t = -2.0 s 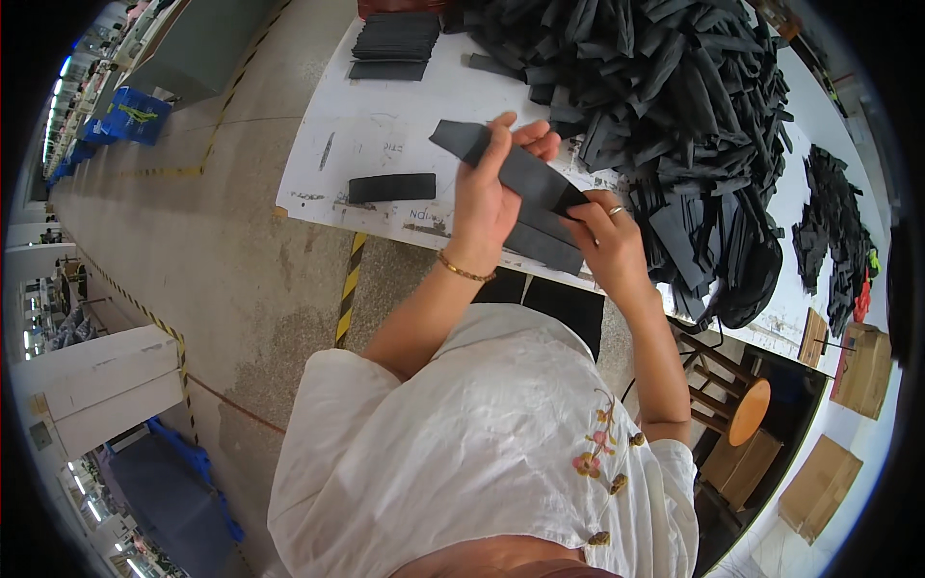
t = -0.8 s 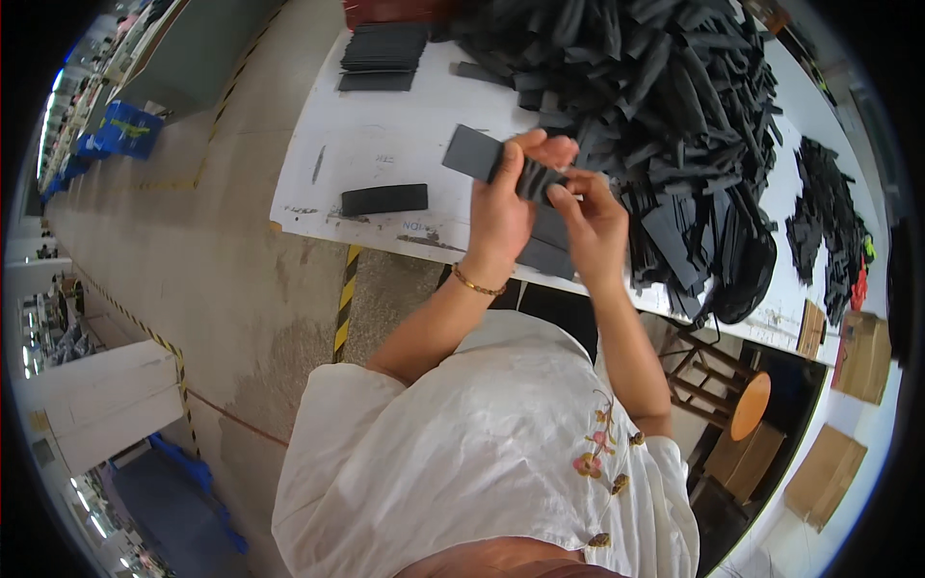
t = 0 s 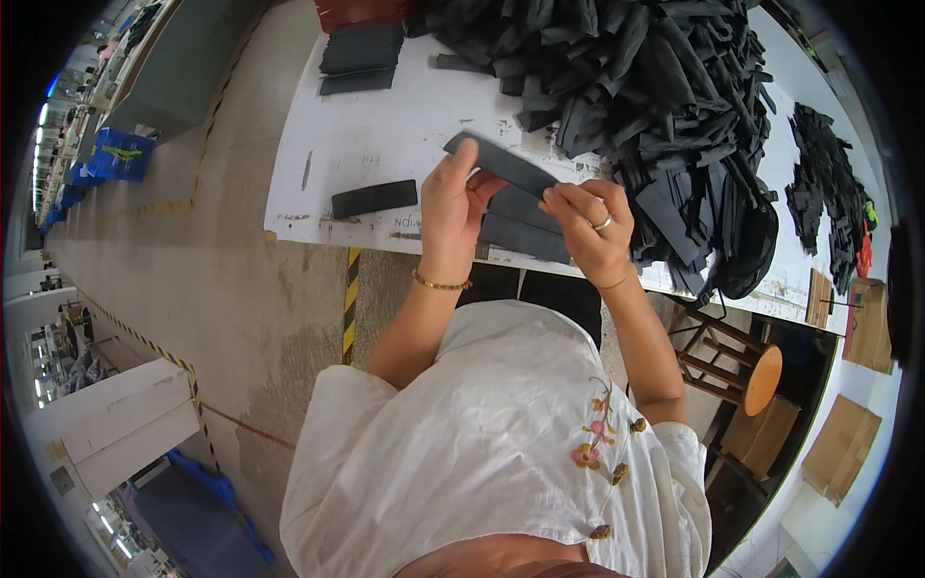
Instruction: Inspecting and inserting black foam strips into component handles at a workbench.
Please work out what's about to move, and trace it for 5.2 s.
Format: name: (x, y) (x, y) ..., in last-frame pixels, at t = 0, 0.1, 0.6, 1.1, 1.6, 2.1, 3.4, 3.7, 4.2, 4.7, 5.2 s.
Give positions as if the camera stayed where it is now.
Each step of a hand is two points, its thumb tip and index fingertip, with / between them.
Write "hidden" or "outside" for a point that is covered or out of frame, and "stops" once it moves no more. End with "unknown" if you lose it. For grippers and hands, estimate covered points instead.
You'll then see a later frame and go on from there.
black fabric handle sleeve: (509, 168) (506, 172) (528, 230) (533, 243) stops
black fabric handle sleeve: hidden hidden hidden hidden (566, 129) (501, 137) (484, 130) (487, 143) (488, 151) (499, 156) (500, 149)
black foam strip: hidden hidden hidden hidden (673, 190) (571, 201) (540, 190) (539, 196) (551, 198) hidden hidden
left hand: (452, 139)/(472, 144) (470, 146)/(473, 153) (486, 207)/(484, 210) (519, 138)/(514, 143) (561, 119)/(561, 122) (498, 125)/(499, 129) (530, 134)/(544, 129) (526, 145)/(549, 146) (521, 144)/(543, 140) (501, 130)/(528, 122) (495, 117)/(519, 111)
right hand: (548, 204)/(553, 194) (546, 216)/(551, 195) (564, 235)/(566, 232) (647, 221)/(663, 207) (678, 211)/(676, 197) (570, 223)/(590, 208) (531, 196)/(547, 160) (534, 203)/(545, 177) (561, 216)/(564, 199) (565, 196)/(572, 192) (580, 202)/(586, 196)

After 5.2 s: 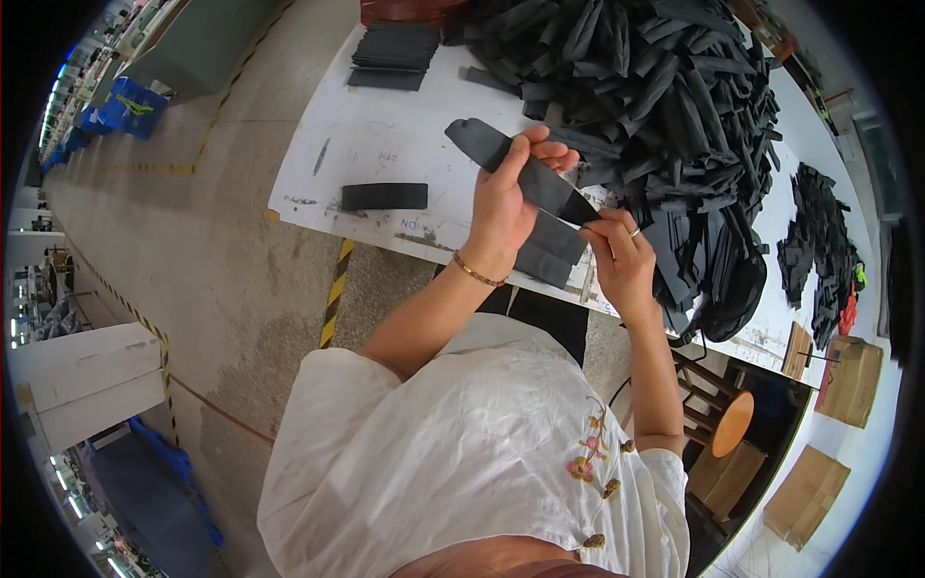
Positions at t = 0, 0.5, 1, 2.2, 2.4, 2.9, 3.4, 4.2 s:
black fabric handle sleeve: (520, 169) (517, 170) (516, 175) (516, 185) (515, 186) (511, 191) stops
left hand: (521, 137)/(545, 136) (534, 153)/(557, 154) (529, 157)/(554, 156) (478, 131)/(492, 135) (470, 133)/(490, 135) (459, 133)/(492, 129) (496, 143)/(520, 150) (480, 136)/(503, 140)
right hand: (587, 231)/(594, 226) (567, 220)/(577, 216) (566, 225)/(572, 218) (565, 213)/(558, 217) (561, 218)/(555, 221) (556, 223)/(550, 226) (563, 218)/(556, 223) (559, 219)/(555, 216)

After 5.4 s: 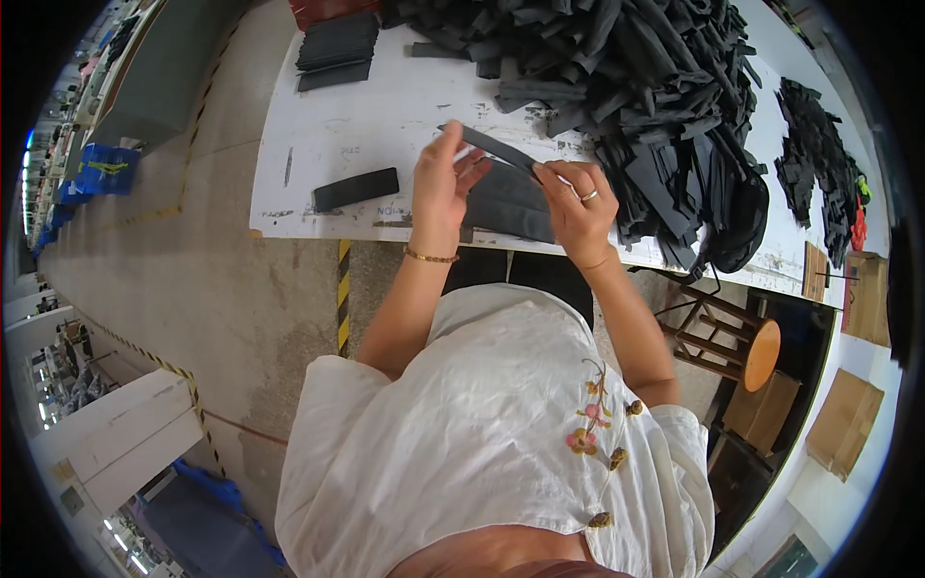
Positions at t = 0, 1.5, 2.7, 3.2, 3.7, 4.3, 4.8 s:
black fabric handle sleeve: (496, 149) (517, 219) stops
black fabric handle sleeve: hidden hidden (468, 108) (475, 123) (486, 129) (462, 110) (462, 121)
black foam strip: hidden (637, 182) (543, 170) (542, 167) (540, 154) (530, 172) (527, 166)
left hand: (451, 125)/(461, 135) (560, 85)/(555, 80) (461, 96)/(486, 101) (483, 117)/(484, 117) (491, 123)/(498, 124) (511, 118)/(530, 115) (506, 117)/(528, 115)
right hand: (545, 177)/(541, 165) (636, 205)/(649, 188) (547, 194)/(567, 182) (554, 185)/(554, 160) (562, 170)/(555, 152) (531, 188)/(539, 157) (522, 175)/(531, 157)

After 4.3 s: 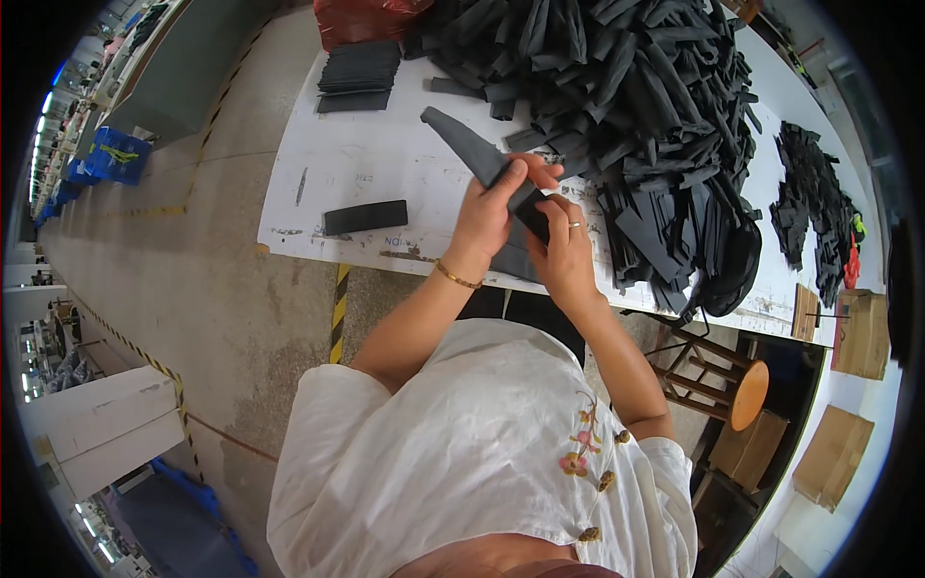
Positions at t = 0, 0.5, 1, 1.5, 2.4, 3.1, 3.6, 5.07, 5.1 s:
black fabric handle sleeve: (474, 152) (468, 164) (479, 171) (474, 177) (467, 173) (495, 233) (511, 261) stops
black foam strip: hidden hidden hidden hidden hidden hidden (630, 220) (533, 231) (534, 231)
left hand: (520, 163)/(538, 161) (514, 161)/(536, 161) (495, 145)/(517, 140) (503, 158)/(525, 153) (477, 146)/(506, 132) (457, 195)/(468, 193) (499, 162)/(500, 157) (479, 166)/(480, 166) (478, 165)/(480, 166)
right hand: (533, 230)/(543, 202) (526, 218)/(536, 201) (547, 218)/(553, 210) (543, 213)/(548, 206) (542, 193)/(543, 195) (541, 239)/(540, 239) (611, 240)/(622, 234) (537, 250)/(545, 229) (538, 249)/(544, 226)

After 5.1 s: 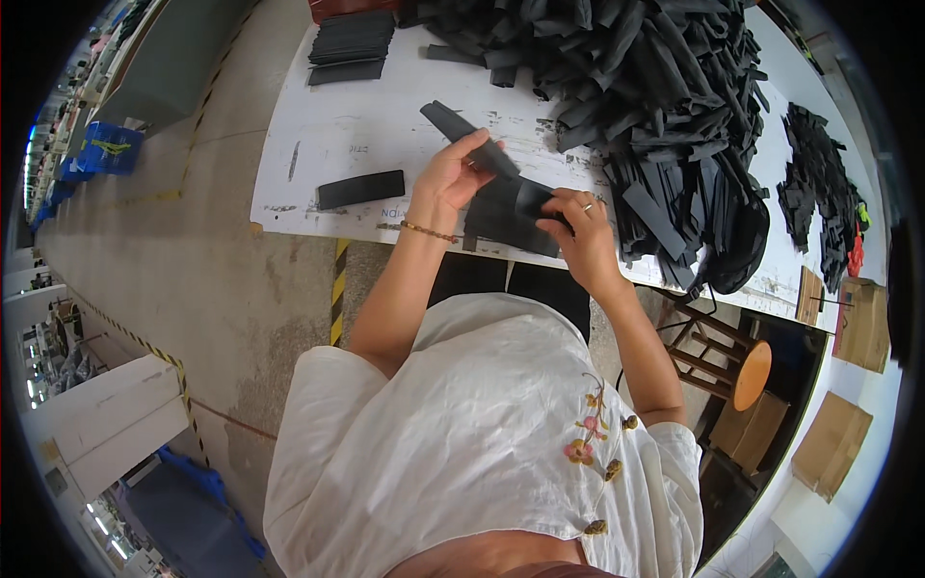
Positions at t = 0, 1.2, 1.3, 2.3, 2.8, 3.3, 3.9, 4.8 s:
black fabric handle sleeve: (470, 139) (474, 137) (466, 134) (472, 150) (480, 145) (478, 144) (472, 134) (491, 167)
black foam strip: (541, 202) (540, 180) (534, 183) hidden hidden hidden hidden hidden
left hand: (482, 133)/(483, 135) (508, 139)/(506, 132) (515, 141)/(518, 130) (501, 136)/(521, 136) (488, 125)/(511, 121) (488, 126)/(510, 120) (481, 112)/(509, 104) (435, 126)/(447, 126)
right hand: (545, 221)/(552, 197) (535, 195)/(548, 160) (523, 192)/(542, 155) (537, 205)/(543, 189) (536, 196)/(547, 190) (535, 192)/(545, 186) (524, 181)/(533, 180) (552, 181)/(552, 181)

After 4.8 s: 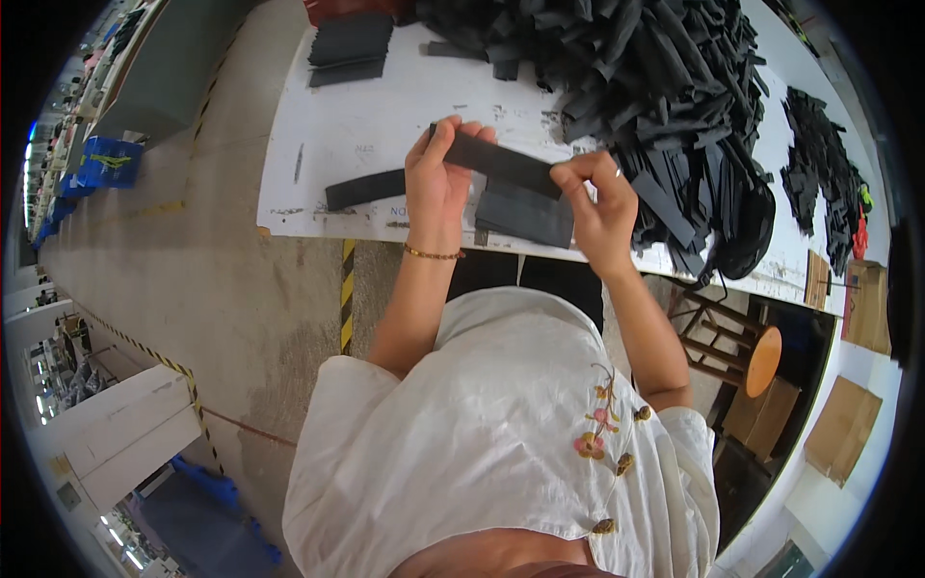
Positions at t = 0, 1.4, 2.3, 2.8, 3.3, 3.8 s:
black fabric handle sleeve: (500, 162) (540, 227) stops
black fabric handle sleeve: hidden hidden (500, 118) (515, 128) (514, 129) (525, 132)
black foam strip: hidden (638, 197) (650, 195) (591, 185) (567, 168) (581, 157)
left hand: (440, 124)/(452, 123) (589, 132)/(582, 123) (499, 112)/(493, 109) (524, 118)/(521, 118) (525, 118)/(523, 120) (543, 128)/(543, 127)
right hand: (561, 175)/(561, 174) (648, 213)/(651, 209) (649, 210)/(658, 208) (587, 207)/(607, 194) (576, 187)/(582, 161) (575, 174)/(578, 150)

